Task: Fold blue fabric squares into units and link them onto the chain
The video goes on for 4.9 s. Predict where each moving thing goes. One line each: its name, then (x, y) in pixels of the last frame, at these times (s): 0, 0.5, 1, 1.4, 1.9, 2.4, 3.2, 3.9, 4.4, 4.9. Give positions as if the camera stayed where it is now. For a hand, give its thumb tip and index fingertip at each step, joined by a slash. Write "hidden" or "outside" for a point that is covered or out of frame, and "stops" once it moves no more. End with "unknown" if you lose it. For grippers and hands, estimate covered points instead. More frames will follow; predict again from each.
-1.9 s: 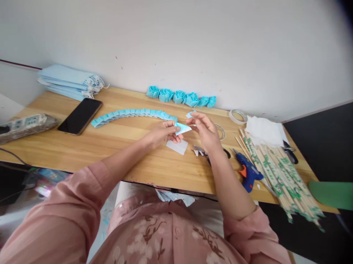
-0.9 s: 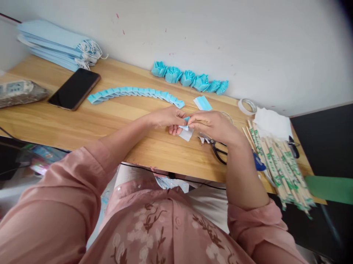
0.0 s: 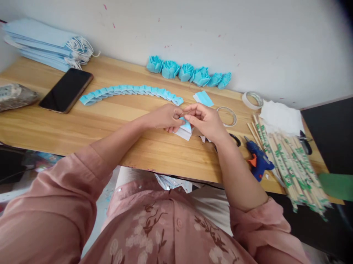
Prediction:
blue fabric square: (186, 125) (188, 122) (189, 121) (188, 122) (187, 113) (185, 114) (184, 113) (187, 113) stops
left hand: (185, 125)/(180, 126) (188, 120)/(176, 124) (188, 120)/(176, 125) (187, 121)/(177, 124) (192, 115)/(177, 118) (186, 118)/(180, 120) (180, 119)/(176, 122) stops
right hand: (183, 117)/(183, 113) (186, 114)/(189, 116) (186, 113)/(190, 115) (185, 113)/(189, 115) (193, 114)/(189, 111) (188, 119)/(185, 122) (186, 120)/(184, 121) (186, 118)/(186, 95) (186, 117)/(185, 97) (187, 116)/(185, 98)

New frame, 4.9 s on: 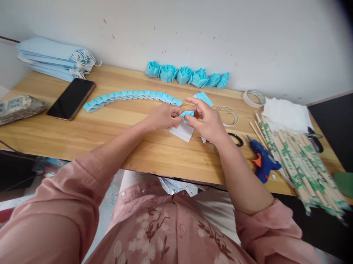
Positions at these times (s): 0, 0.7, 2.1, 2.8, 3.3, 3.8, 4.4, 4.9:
blue fabric square: (187, 114) (190, 111) (195, 107) (195, 106) (193, 107) stops
left hand: (181, 121)/(178, 124) (187, 116)/(180, 121) (186, 106)/(181, 111) (187, 110)/(184, 110) (187, 112)/(183, 114) (189, 112)/(182, 114) (187, 113)/(181, 115) (187, 110)/(180, 118)
right hand: (186, 117)/(183, 100) (189, 112)/(190, 93) (193, 107)/(195, 93) (193, 107)/(195, 92) (191, 108)/(193, 93) stops

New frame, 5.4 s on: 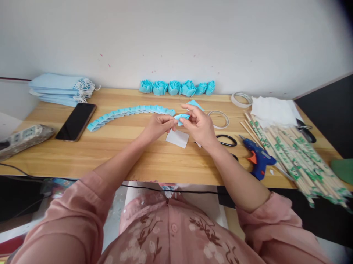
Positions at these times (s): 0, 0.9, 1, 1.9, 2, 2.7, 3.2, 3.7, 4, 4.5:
left hand: (179, 121)/(175, 130) (177, 119)/(172, 126) (177, 120)/(172, 127) (173, 117)/(169, 125) (173, 117)/(169, 125) (177, 120)/(172, 127) (178, 123)/(173, 129) stops
right hand: (180, 120)/(179, 107) (181, 120)/(180, 105) (182, 118)/(181, 105) (211, 132)/(206, 128) (209, 146)/(205, 143) (210, 141)/(207, 142) (193, 120)/(187, 121) (188, 123)/(184, 124) stops

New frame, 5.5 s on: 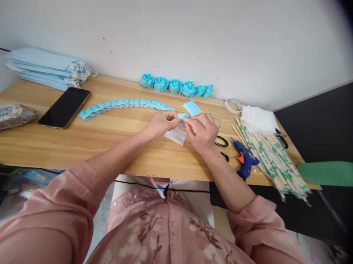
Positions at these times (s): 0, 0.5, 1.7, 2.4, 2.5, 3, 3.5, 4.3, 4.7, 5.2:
blue fabric square: (183, 119) (182, 119) (184, 115) (188, 118) (188, 118) (186, 120) (187, 125) (181, 115) stops
black-handled scissors: (218, 144) (218, 144) (218, 144) (218, 144) (218, 144) (218, 144) (218, 144) (218, 144) (214, 148) (231, 138)
left hand: (180, 121)/(175, 125) (179, 122)/(176, 126) (181, 118)/(175, 124) (181, 123)/(180, 125) (183, 120)/(180, 123) (185, 119)/(177, 125) (187, 129)/(175, 132) (180, 118)/(173, 123) stops
right hand: (187, 121)/(182, 120) (187, 121)/(181, 120) (188, 117)/(189, 102) (185, 121)/(189, 102) (184, 122)/(188, 103) (187, 120)/(185, 105) (184, 121)/(183, 110) (211, 143)/(206, 139) (216, 158)/(211, 148) (239, 140)/(228, 132)

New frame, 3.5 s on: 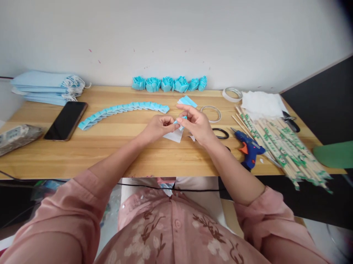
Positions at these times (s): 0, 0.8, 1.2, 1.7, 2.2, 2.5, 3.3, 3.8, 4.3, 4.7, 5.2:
blue fabric square: (180, 122) (173, 112) (174, 112) (173, 112) (171, 110) (172, 111) (173, 112) (174, 111) (173, 115) (171, 113) (170, 113)
black-handled scissors: (215, 136) (215, 136) (209, 142) (219, 129) (211, 134) stops
left hand: (181, 125)/(169, 130) (173, 116)/(167, 122) (173, 116)/(167, 122) (173, 116)/(167, 122) (171, 114)/(164, 121) (172, 114)/(166, 121) (174, 116)/(168, 122) (176, 114)/(168, 121) (175, 115)/(168, 122) (173, 114)/(166, 120) (171, 115)/(163, 120)
right hand: (176, 119)/(174, 107) (209, 137)/(204, 134) (217, 152)/(210, 142) (236, 131)/(224, 123) (219, 126)/(213, 123) (199, 126)/(199, 128) (205, 121)/(203, 122) (180, 102)/(178, 96) (177, 109)/(177, 102) (181, 112)/(178, 116) (182, 112)/(179, 119)

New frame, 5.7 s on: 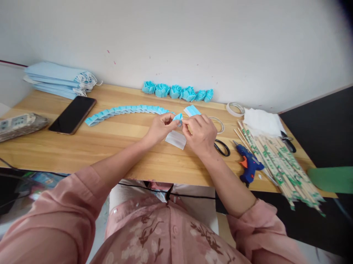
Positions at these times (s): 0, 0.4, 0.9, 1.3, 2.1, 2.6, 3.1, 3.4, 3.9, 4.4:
blue fabric square: (178, 120) (177, 120) (179, 119) (182, 121) (181, 117) (181, 118) (180, 125) (181, 128) (181, 120) (181, 125)
right hand: (186, 121)/(183, 127) (184, 122)/(180, 124) (188, 118)/(185, 110) (182, 124)/(182, 110) (182, 121)/(182, 111) (186, 119)/(186, 109) (181, 123)/(182, 112) stops

